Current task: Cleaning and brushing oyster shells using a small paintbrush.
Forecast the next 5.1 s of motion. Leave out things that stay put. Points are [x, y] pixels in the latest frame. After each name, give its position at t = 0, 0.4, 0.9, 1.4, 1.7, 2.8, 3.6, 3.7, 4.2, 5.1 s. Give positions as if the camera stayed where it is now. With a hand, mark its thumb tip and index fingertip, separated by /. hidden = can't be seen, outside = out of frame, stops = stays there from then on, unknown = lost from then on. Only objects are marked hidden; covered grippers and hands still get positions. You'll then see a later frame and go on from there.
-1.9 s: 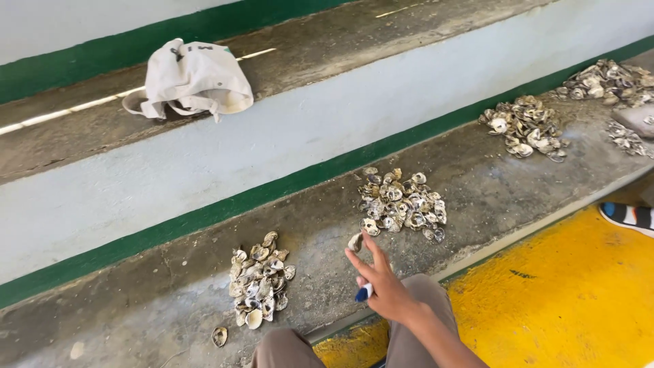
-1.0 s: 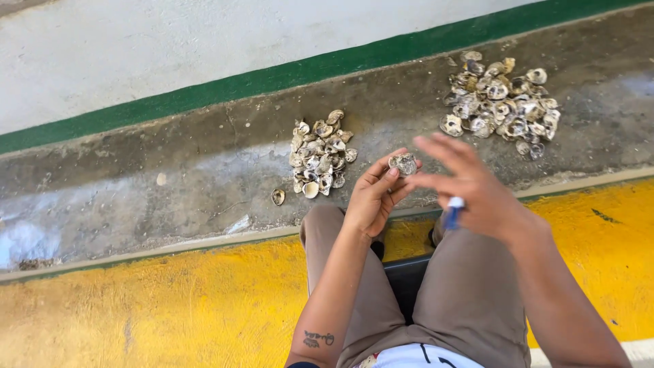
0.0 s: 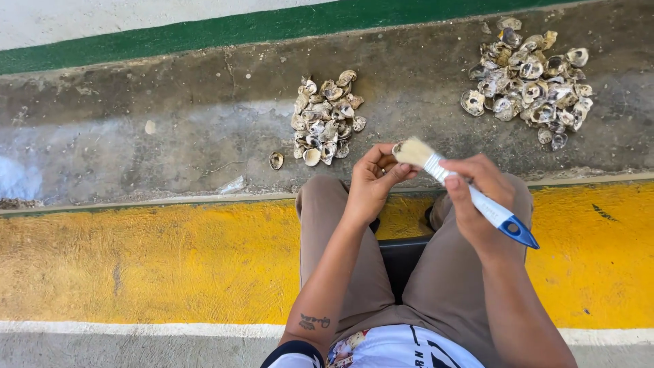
white and blue paintbrush: [466, 192] [459, 211] [473, 212] [466, 221] [468, 205] [472, 226] [467, 222] [470, 217] [466, 226] [465, 211]
small gray oyster shell: [402, 151] [405, 156] [403, 158] [401, 157] [407, 161] [411, 170] [415, 178] [419, 176] [403, 167] [402, 169]
left hand: [406, 164]/[406, 151] [407, 171]/[409, 156] [403, 172]/[401, 163] [403, 172]/[403, 166] [404, 175]/[404, 170] [406, 183]/[410, 179] [409, 188]/[416, 183] [409, 187]/[416, 183] [398, 180]/[401, 177] [400, 184]/[404, 177]
right hand: [445, 181]/[441, 171] [420, 201]/[438, 182] [435, 181]/[452, 166] [425, 194]/[441, 178] [434, 177]/[444, 167] [440, 196]/[452, 183] [434, 195]/[437, 187] [440, 187]/[444, 179] [438, 192]/[439, 185] [433, 183]/[437, 174]

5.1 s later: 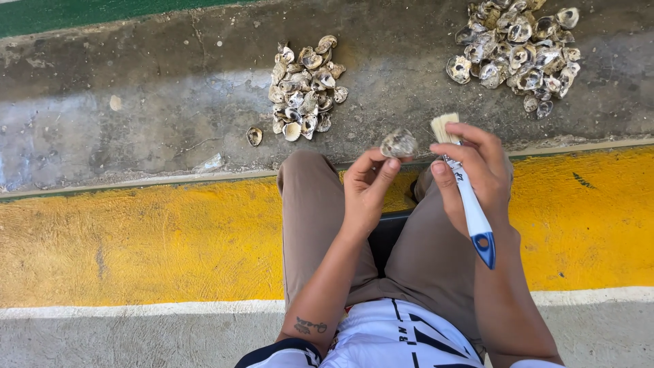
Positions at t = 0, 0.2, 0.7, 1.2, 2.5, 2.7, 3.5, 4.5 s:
white and blue paintbrush: [467, 192] [467, 191] [477, 186] [465, 211] [470, 191] [459, 213] [503, 178] [435, 190]
small gray oyster shell: [399, 144] [417, 159] [418, 157] [393, 143] [381, 149] [381, 146] [376, 136] [387, 137]
left hand: [396, 162]/[400, 154] [413, 174]/[414, 168] [402, 170]/[412, 168] [380, 147]/[390, 154] [369, 150]/[366, 165] [370, 148]/[369, 163] [367, 150]/[365, 141] [378, 156]/[369, 132]
right hand: [433, 162]/[438, 151] [429, 165]/[434, 156] [434, 159]/[437, 157] [434, 171]/[441, 167] [421, 174]/[442, 169] [422, 196]/[434, 189] [542, 171]/[453, 152] [397, 186]/[404, 161]

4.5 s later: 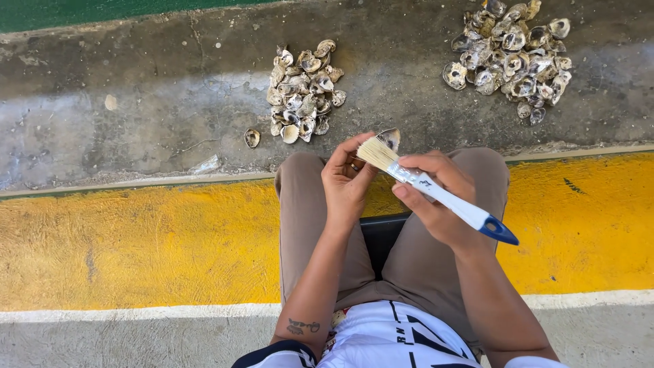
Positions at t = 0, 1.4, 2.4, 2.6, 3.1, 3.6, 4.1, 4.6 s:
white and blue paintbrush: [436, 192] [422, 211] [452, 195] [446, 192] [450, 191] [437, 199] stops
small gray oyster shell: [387, 141] [373, 141] [380, 139] [384, 143] [391, 148] stops
left hand: [378, 159]/[370, 136] [364, 151]/[369, 138] [374, 156]/[372, 135] [378, 160]/[378, 140] [381, 164]/[385, 146] stops
right hand: [400, 188]/[406, 164] [388, 195]/[400, 175] [420, 175]/[431, 158] [410, 182]/[418, 166] [409, 186]/[413, 168] [400, 191]/[404, 173] [407, 192]/[411, 176] [405, 192]/[410, 176]

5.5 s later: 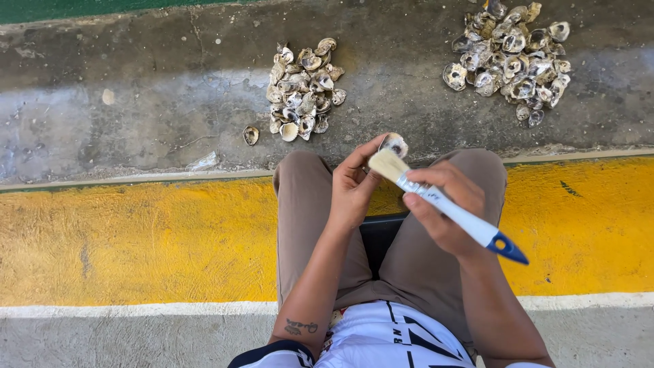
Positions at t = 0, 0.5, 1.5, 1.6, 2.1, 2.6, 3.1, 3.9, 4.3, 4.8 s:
white and blue paintbrush: [447, 206] [446, 201] [451, 199] [440, 194] [444, 190] [443, 214] [432, 220] [441, 217] [437, 210] [472, 177]
small gray oyster shell: [393, 146] [389, 147] [384, 147] [384, 144] [382, 144] [381, 144] [383, 144] [394, 159] [394, 156] [345, 146]
left hand: [385, 167]/[384, 138] [384, 164]/[384, 137] [382, 162]/[378, 136] [381, 161]/[378, 136] [382, 160]/[377, 136] [379, 159]/[376, 137] [374, 155]/[373, 137] [389, 174]/[374, 136] [390, 171]/[379, 135] [343, 158]/[337, 145]
right hand: [406, 195]/[411, 177] [408, 188]/[414, 174] [415, 178]/[425, 163] [407, 177]/[417, 161] [411, 173]/[420, 155] [409, 198]/[415, 181] [401, 206]/[404, 185] [406, 206]/[407, 188] [407, 195]/[413, 177] [444, 166]/[450, 152]

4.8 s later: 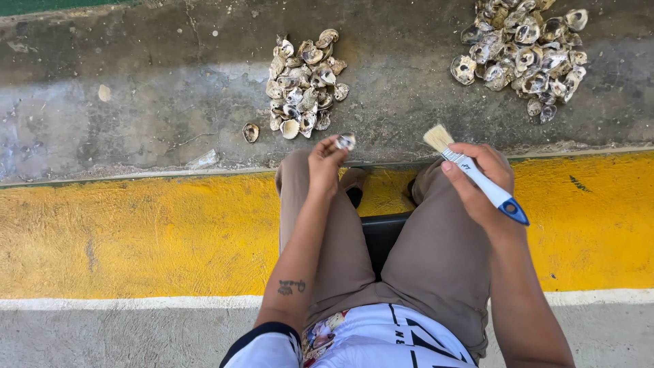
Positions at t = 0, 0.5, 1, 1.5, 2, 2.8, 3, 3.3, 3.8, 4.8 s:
white and blue paintbrush: [476, 175] [467, 114] [459, 118] [447, 109] [552, 150] [487, 189] [498, 168] [475, 181] [458, 187] [473, 193]
small gray oyster shell: [345, 142] [298, 77] stops
large oyster shell with dark spot: [463, 70] [463, 70] [456, 72] [393, 69] [390, 143] [385, 184] [381, 185] [382, 171] [382, 170] [370, 185]
left hand: [345, 151]/[338, 137] [310, 138]/[301, 118] [308, 144]/[302, 131] [369, 124]/[366, 100] [386, 128]/[394, 99] [398, 155]/[406, 128] [393, 152]/[404, 124] [391, 149]/[398, 117] [380, 143]/[397, 122] [392, 170]/[400, 131]
right hand: [447, 163]/[454, 148] [470, 122]/[465, 94] [452, 124]/[454, 100] [423, 116]/[410, 98] [587, 144]/[515, 138] [466, 168]/[448, 167] [484, 149]/[479, 134] [452, 162]/[444, 152] [428, 167]/[429, 151] [441, 171]/[433, 161]

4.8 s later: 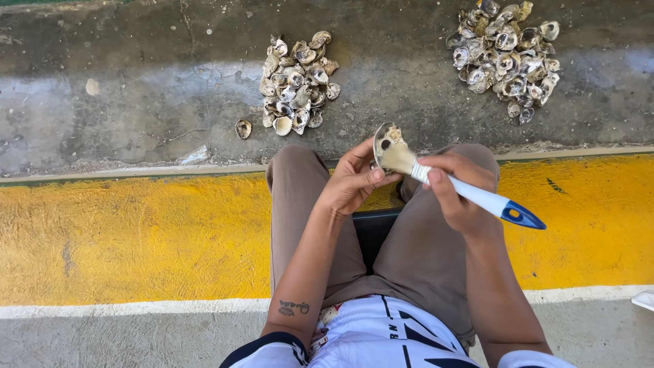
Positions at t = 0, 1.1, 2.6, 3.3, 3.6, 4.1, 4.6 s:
white and blue paintbrush: [460, 188] [469, 174] [461, 174] [465, 194] [467, 172] [464, 175] [476, 181]
large oyster shell with dark spot: [389, 147] [397, 150] [400, 142] [399, 143] [407, 145] [413, 150] [410, 157]
left hand: [383, 171]/[389, 135] [389, 172]/[392, 135] [380, 157]/[392, 135] [378, 153]/[390, 134] [385, 155]/[396, 137] [396, 153]/[407, 129] [392, 167]/[410, 143]
right hand: [430, 169]/[422, 160] [448, 155]/[453, 145] [438, 156]/[441, 144] [442, 179]/[437, 170] [446, 157]/[454, 145] [439, 161]/[447, 150] [454, 160]/[459, 155]

